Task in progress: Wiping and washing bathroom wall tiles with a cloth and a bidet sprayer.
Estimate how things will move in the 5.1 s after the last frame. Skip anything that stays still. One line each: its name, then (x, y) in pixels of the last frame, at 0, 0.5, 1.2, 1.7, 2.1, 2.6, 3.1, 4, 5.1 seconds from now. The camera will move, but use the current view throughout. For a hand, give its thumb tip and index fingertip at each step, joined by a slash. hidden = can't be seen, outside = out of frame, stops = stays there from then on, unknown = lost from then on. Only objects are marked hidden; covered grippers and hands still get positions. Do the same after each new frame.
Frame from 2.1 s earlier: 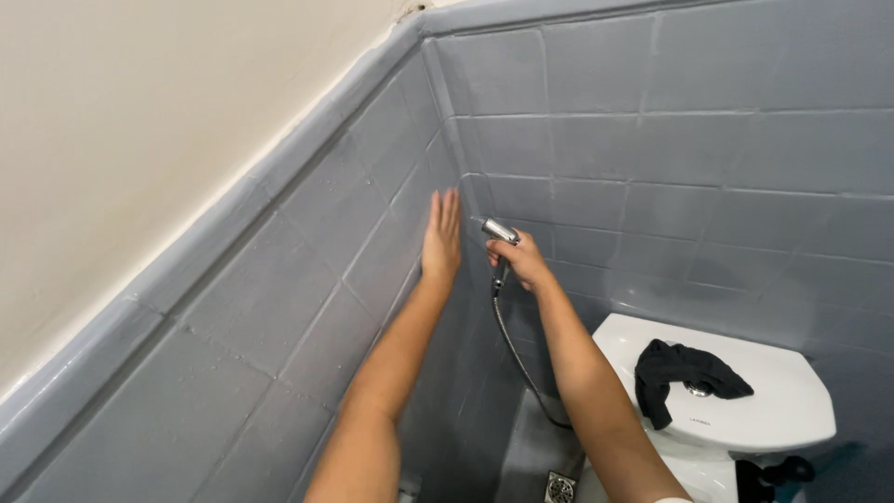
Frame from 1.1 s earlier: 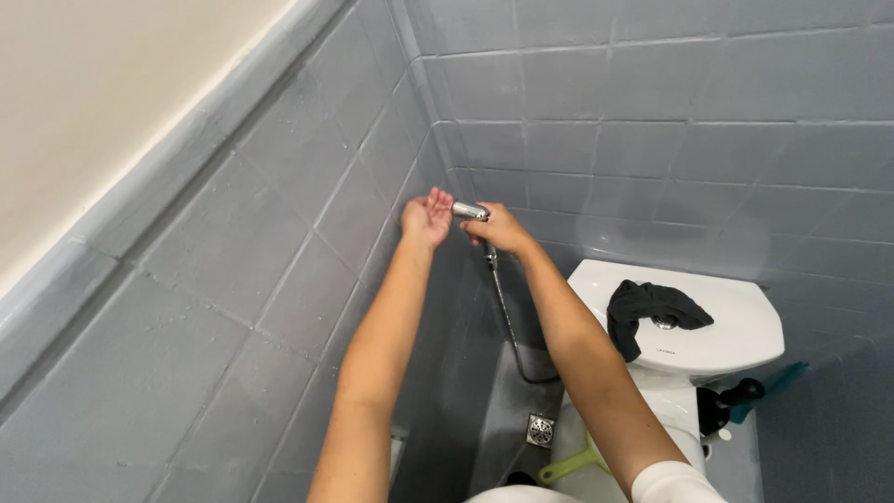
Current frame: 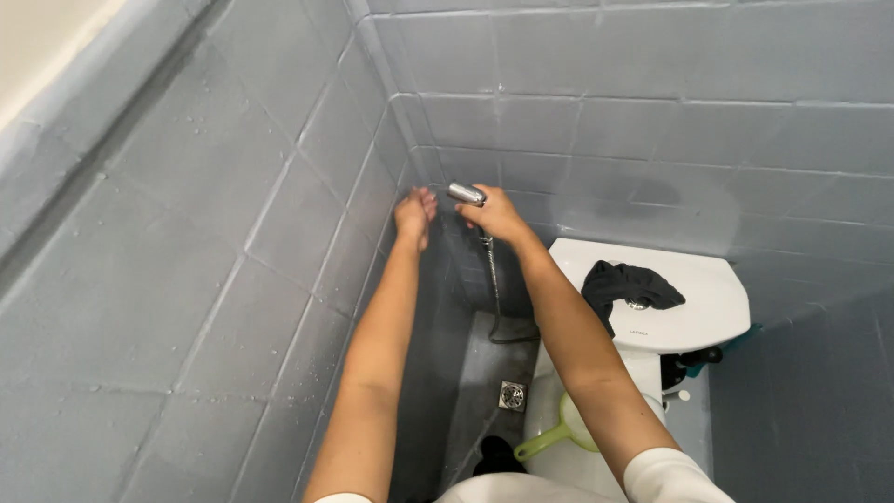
chrome bidet sprayer: (469, 196) (483, 126) (596, 99) (567, 106) (562, 93) (621, 109) (579, 136) (581, 125) (608, 149)
left hand: (415, 191)/(426, 192) (428, 96)/(448, 89) (517, 71)/(531, 67) (521, 58)/(539, 50) outside (593, 78)/(632, 45) (538, 98)/(558, 91) (519, 3)/(527, 2) (582, 124)/(607, 96)
right hand: (456, 212)/(462, 210) (464, 137)/(471, 136) (573, 99)/(580, 112) (537, 115)/(549, 118) (543, 103)/(547, 103) (586, 110)/(595, 118) (555, 150)/(568, 149) (553, 137)/(560, 141) (578, 152)/(583, 158)

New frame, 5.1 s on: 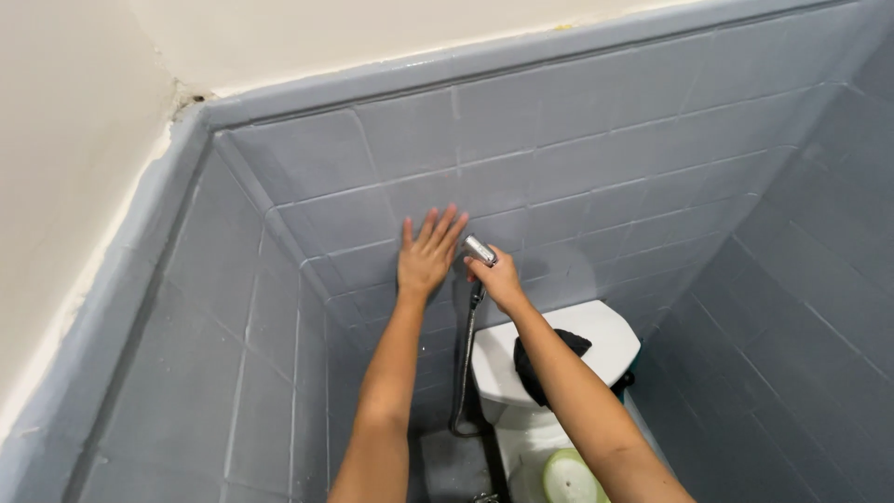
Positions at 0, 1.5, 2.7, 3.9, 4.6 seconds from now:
chrome bidet sprayer: (482, 251) (438, 262) (431, 262) (443, 325) (462, 325)
left hand: (453, 239)/(465, 215) (367, 259)/(373, 258) (335, 179)/(307, 152) (397, 307)/(404, 303) (409, 317)/(412, 314)
right hand: (461, 261)/(467, 264) (420, 271)/(427, 271) (415, 273)/(423, 274) (431, 339)/(436, 340) (453, 334)/(457, 339)

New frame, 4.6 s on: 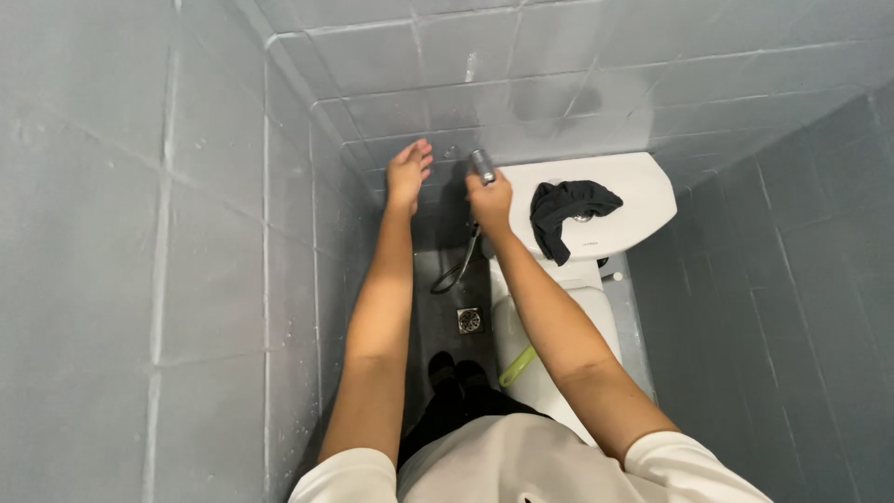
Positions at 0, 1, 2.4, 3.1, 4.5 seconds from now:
chrome bidet sprayer: (483, 168) (421, 213) (580, 133) (556, 134) (492, 40)
left hand: (419, 146)/(422, 141) (356, 210)/(353, 203) (552, 181)/(545, 135) (529, 144)/(548, 153) (465, 67)/(499, 59)
right hand: (471, 177)/(474, 182) (409, 228)/(417, 225) (561, 133)/(560, 135) (605, 74)/(575, 70) outside

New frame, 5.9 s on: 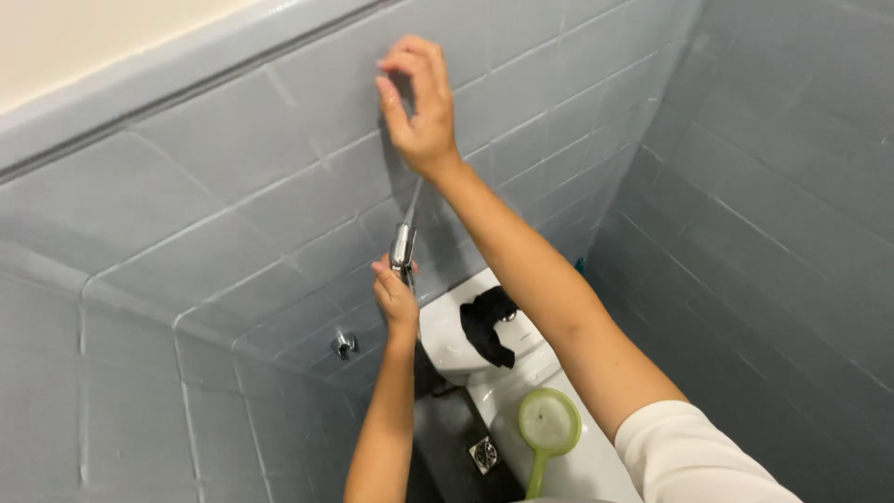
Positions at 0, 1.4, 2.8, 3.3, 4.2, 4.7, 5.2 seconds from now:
chrome bidet sprayer: (402, 247) (430, 258) (433, 265) (395, 268) (430, 312) (430, 316) (456, 304)
left hand: (375, 265)/(414, 261) (405, 261)/(434, 270) (406, 269)/(437, 278) (368, 277)/(402, 273) (412, 320)/(436, 323) (409, 324)/(435, 321) (432, 307)/(461, 309)
right hand: (383, 83)/(384, 68) (448, 222)/(438, 221) (479, 222)/(475, 230) (461, 211)/(446, 215) (514, 295)/(503, 293) (513, 303)/(502, 301) (527, 295)/(517, 293)

